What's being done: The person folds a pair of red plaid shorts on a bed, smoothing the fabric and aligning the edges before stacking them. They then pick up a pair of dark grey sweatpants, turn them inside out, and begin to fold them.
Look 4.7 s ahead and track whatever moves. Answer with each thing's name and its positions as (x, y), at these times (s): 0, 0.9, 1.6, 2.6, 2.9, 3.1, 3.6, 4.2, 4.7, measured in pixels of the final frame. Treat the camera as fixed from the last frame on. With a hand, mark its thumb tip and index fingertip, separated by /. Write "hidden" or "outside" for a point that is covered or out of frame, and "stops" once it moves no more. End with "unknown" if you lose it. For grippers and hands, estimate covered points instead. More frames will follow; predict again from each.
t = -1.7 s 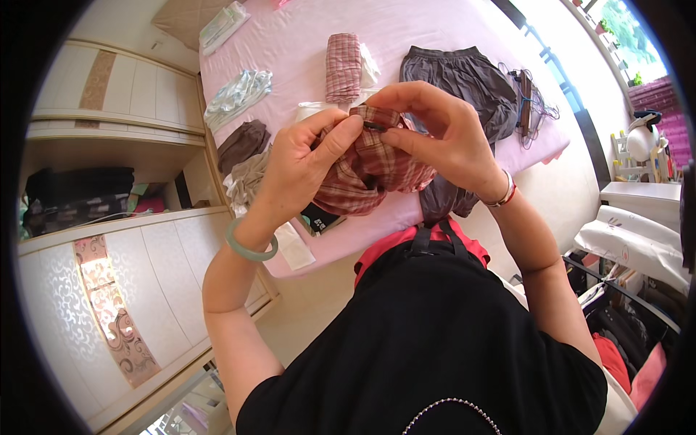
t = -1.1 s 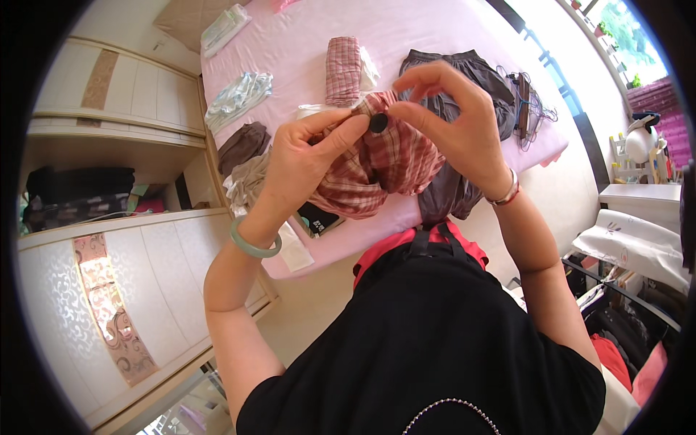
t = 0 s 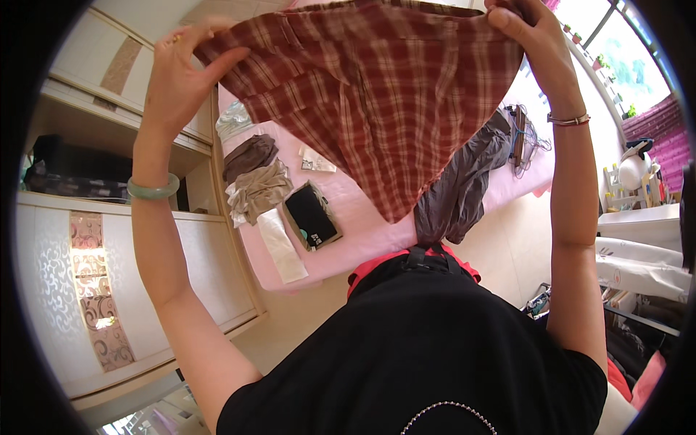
red plaid pants: (375, 98) (343, 91) (383, 91) (393, 166) (399, 189) (398, 182) (396, 171) stops
left hand: (239, 59)/(235, 34) (272, 4)/outside (288, 5)/outside (360, 248)/(369, 242) (367, 292)/(386, 285) (362, 272)/(376, 268) (366, 182)/(364, 184) (361, 153)/(363, 164) (344, 159)/(347, 168)
right hand: (484, 8)/outside (448, 47)/(454, 38) outside (461, 236)/(441, 217) (457, 277)/(444, 266) (453, 261)/(441, 253) (429, 145)/(436, 149) (437, 140)/(436, 147) (416, 146)/(423, 156)

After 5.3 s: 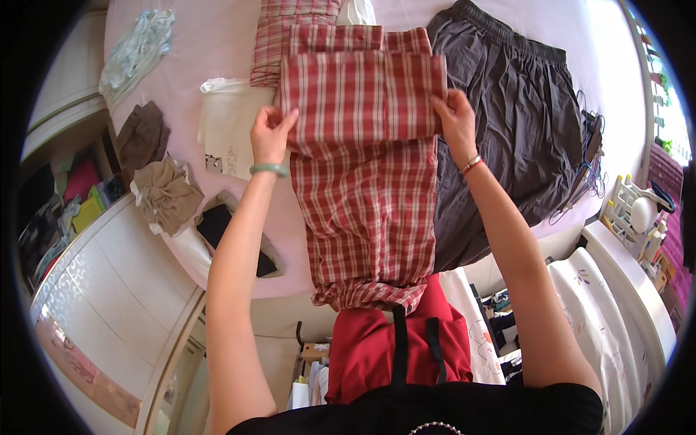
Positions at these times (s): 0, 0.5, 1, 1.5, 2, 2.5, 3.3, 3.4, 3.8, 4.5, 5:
red plaid pants: (367, 163) (367, 166) (371, 163) (363, 168) (367, 173) (374, 169) (377, 169) (378, 171) (374, 209) (371, 208) (372, 172)
left hand: (294, 111)/(283, 112) (366, 81)/(360, 57) (372, 108)/(367, 98) (337, 113)/(335, 116) (362, 115)/(366, 116) (366, 127)/(369, 116) (369, 48)/(354, 41) (361, 48)/(351, 41) (357, 95)/(359, 74) (370, 122)/(373, 108) (361, 123)/(368, 120)
right hand: (433, 97)/(436, 95) (419, 76)/(423, 68) (419, 101)/(419, 81) (400, 132)/(393, 126) (387, 126)/(390, 120) (389, 118)/(396, 103) (409, 148)/(406, 136) (404, 154)/(401, 142) (377, 186)/(370, 177) (375, 184)/(371, 175) (394, 130)/(398, 118)

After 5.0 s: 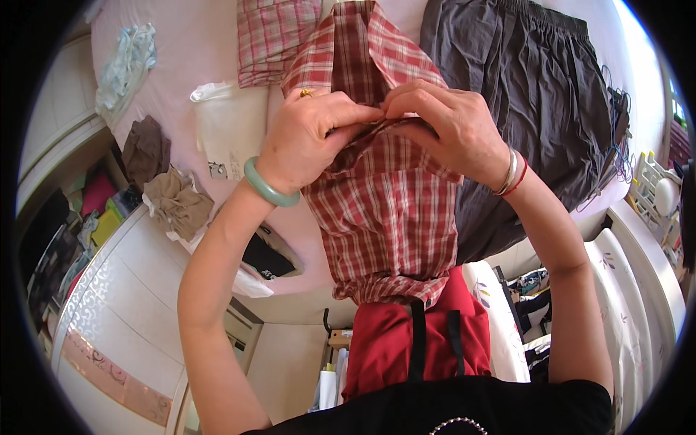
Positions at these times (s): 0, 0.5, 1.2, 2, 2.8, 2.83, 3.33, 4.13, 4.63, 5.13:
red plaid pants: (377, 174) (376, 175) (379, 181) (384, 407) outside outside outside outside outside outside
left hand: (358, 120)/(367, 116) (337, 16)/outside (364, 75)/(361, 74) (394, 383)/(405, 364) outside outside outside outside outside unknown
right hand: (397, 126)/(400, 113) (386, 149)/(377, 133) (456, 153)/(452, 147) (419, 400)/(427, 411) outside outside outside unknown

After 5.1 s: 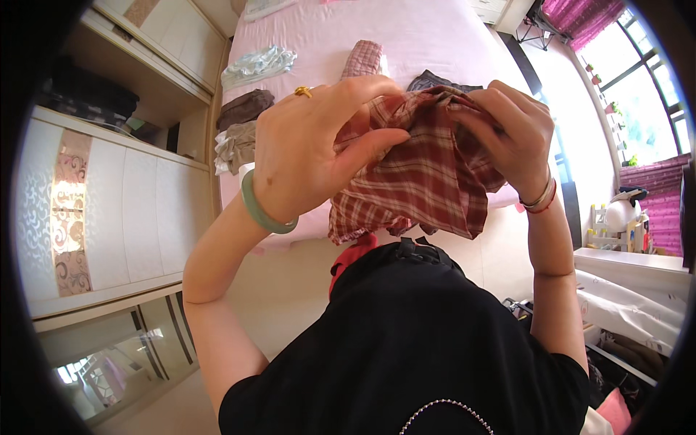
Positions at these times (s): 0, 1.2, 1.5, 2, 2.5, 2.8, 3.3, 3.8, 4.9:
red plaid pants: (413, 174) (436, 117) (431, 125) (390, 109) (420, 110) (460, 112) (423, 169) (443, 146) (359, 145)
left hand: (390, 137)/(398, 99) (413, 172)/(452, 134) (365, 150)/(344, 127) (245, 25)/(218, 23) outside outside (322, 93)/(349, 117) (347, 142)/(338, 123) (276, 47)/(273, 46)
right hand: (450, 114)/(474, 108) (448, 51)/(467, 58) (464, 63)/(484, 62) (480, 53)/(489, 38) (590, 165)/(574, 120) (474, 164)/(476, 141) (383, 112)/(390, 101) (441, 106)/(434, 95) (455, 158)/(431, 152)

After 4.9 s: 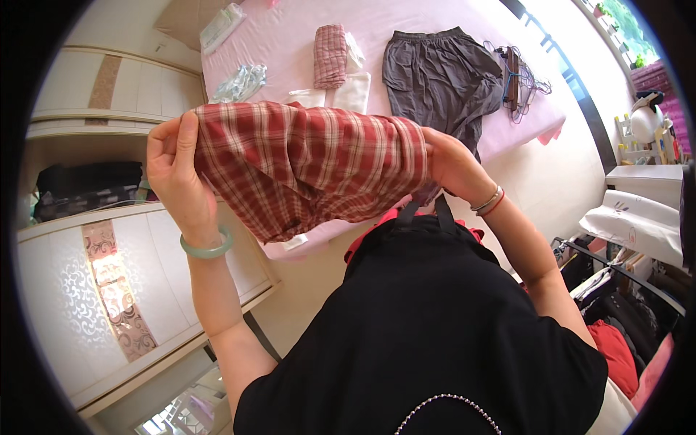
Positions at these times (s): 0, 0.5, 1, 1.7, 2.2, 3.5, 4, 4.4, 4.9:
red plaid pants: (310, 163) (306, 150) (308, 153) (311, 162) (348, 134) (355, 132) (369, 130) (385, 130) (382, 128)
left hand: (185, 121)/(184, 120) (175, 152)/(174, 152) (183, 152)/(181, 152) (184, 168)/(184, 167) (228, 142)/(228, 132) (247, 126)/(235, 106) (250, 114)/(248, 89) (275, 111)/(266, 90) (268, 113)/(256, 96)
right hand: (432, 126)/(406, 128) (414, 111)/(414, 109) (402, 106)/(404, 104) (440, 78)/(428, 81) (487, 57)/(470, 52) (471, 60)/(469, 38) (476, 51)/(471, 38) (490, 54)/(484, 42) (490, 55)/(484, 36)

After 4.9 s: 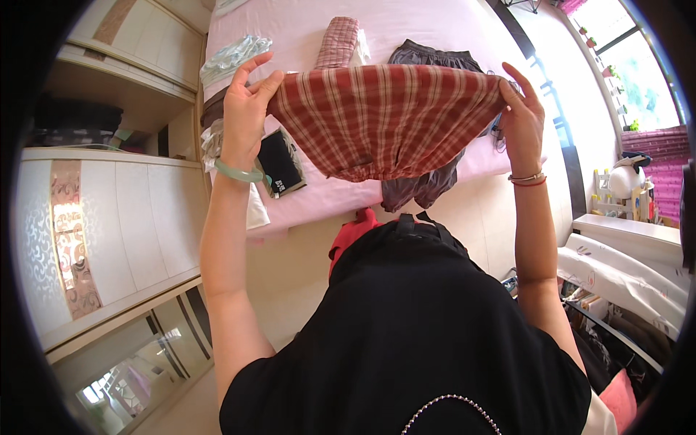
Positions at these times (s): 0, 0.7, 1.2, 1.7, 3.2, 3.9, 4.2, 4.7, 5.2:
red plaid pants: (386, 120) (395, 129) (380, 114) (358, 38) (378, 144) stops
left hand: (280, 76)/(271, 58) (290, 83)/(280, 64) (285, 69)/(279, 58) (282, 24)/(277, 16) (353, 130)/(348, 133) (348, 135)/(346, 135) (347, 121)/(346, 122) (345, 105)/(345, 112) (345, 108)/(344, 109)
right hand: (502, 81)/(501, 64) (507, 83)/(504, 69) (477, 51)/(472, 43) (451, 7)/outside (408, 113)/(417, 114) (416, 117)/(416, 117) (411, 117)/(419, 115) (416, 106)/(418, 109) (412, 104)/(416, 106)

